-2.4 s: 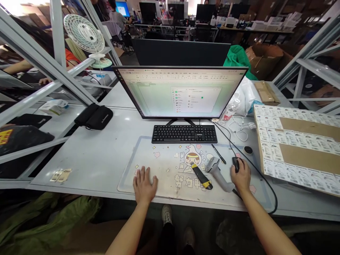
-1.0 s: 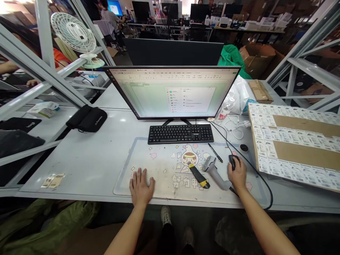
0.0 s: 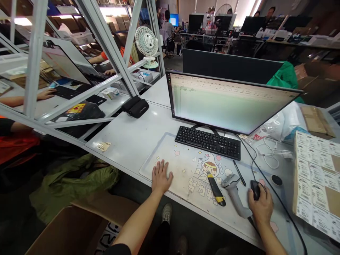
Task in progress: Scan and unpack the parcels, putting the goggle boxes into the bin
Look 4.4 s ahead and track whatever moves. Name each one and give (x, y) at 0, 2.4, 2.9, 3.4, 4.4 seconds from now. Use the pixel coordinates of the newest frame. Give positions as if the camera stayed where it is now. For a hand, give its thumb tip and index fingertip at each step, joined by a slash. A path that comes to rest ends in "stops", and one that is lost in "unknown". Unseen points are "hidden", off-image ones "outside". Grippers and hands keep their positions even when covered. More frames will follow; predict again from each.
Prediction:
large open cardboard carton: (88, 228) hidden outside stops
left hand: (170, 172)/(167, 162) outside outside outside outside

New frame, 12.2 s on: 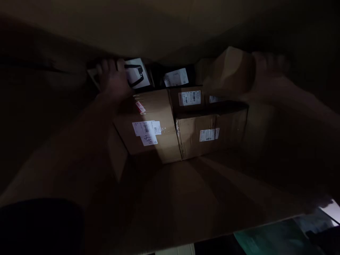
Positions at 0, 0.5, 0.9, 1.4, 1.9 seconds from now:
plain oblong brown box: (229, 73) (207, 135) (204, 147) (199, 147) (199, 147)
plain oblong brown box: hidden (218, 66) (212, 68) (209, 75) (220, 195)
white goggle box: (125, 75) (193, 155) (196, 172) stops
brown parcel with barcode label: (188, 98) (188, 98) (188, 98) (191, 102) (195, 99)
left hand: (132, 91)/(120, 64) (195, 168)/(200, 139) (206, 131)/(209, 115) (193, 98)/(186, 85) (196, 106)/(192, 89)
right hand: (235, 100)/(257, 54) (204, 139)/(203, 139) (217, 86)/(222, 58) (211, 84)/(221, 54) (248, 217)/(218, 158)

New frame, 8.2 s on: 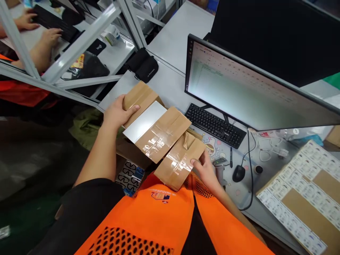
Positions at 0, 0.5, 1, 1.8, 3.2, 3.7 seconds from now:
brown parcel with orange side: (180, 161) (171, 149) (164, 139) (159, 136) (174, 144) (195, 158)
taped brown parcel with white label: (164, 135) (172, 134) (152, 116) (148, 111) (140, 117) (167, 138)
plain oblong brown box: (139, 101) (136, 105) (116, 91) (108, 86) (110, 88) (110, 88)
white goggle box: (143, 123) (152, 124) (126, 106) (120, 102) (118, 103) (118, 103)
left hand: (139, 106)/(126, 97) (123, 91)/(131, 102) (116, 92)/(122, 95) (88, 80)/(99, 85) (140, 138)/(134, 122) (148, 141)/(150, 134)

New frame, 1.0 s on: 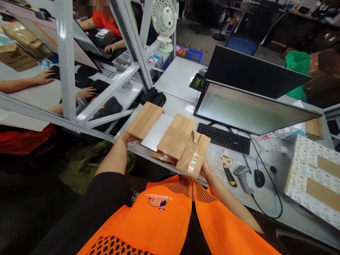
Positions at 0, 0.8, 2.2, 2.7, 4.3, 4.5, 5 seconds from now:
brown parcel with orange side: (193, 154) (190, 152) (202, 157) (223, 167) (211, 154) (213, 155) (242, 178)
taped brown parcel with white label: (176, 137) (175, 133) (177, 138) (195, 153) (185, 148) stops
white goggle box: (157, 132) (155, 128) (155, 130) (155, 130) (164, 134) (165, 136) (169, 136)
left hand: (141, 122)/(144, 124) (120, 116)/(126, 119) (179, 156)/(174, 142) (181, 159)/(178, 153) (166, 150)/(158, 137) (164, 151)/(155, 140) (231, 187)/(221, 174)
right hand: (201, 148)/(193, 153) (196, 147)/(198, 140) (210, 158)/(218, 148) (234, 169)/(236, 161) (221, 153)/(218, 147) (221, 153)/(219, 147) (258, 184)/(248, 169)

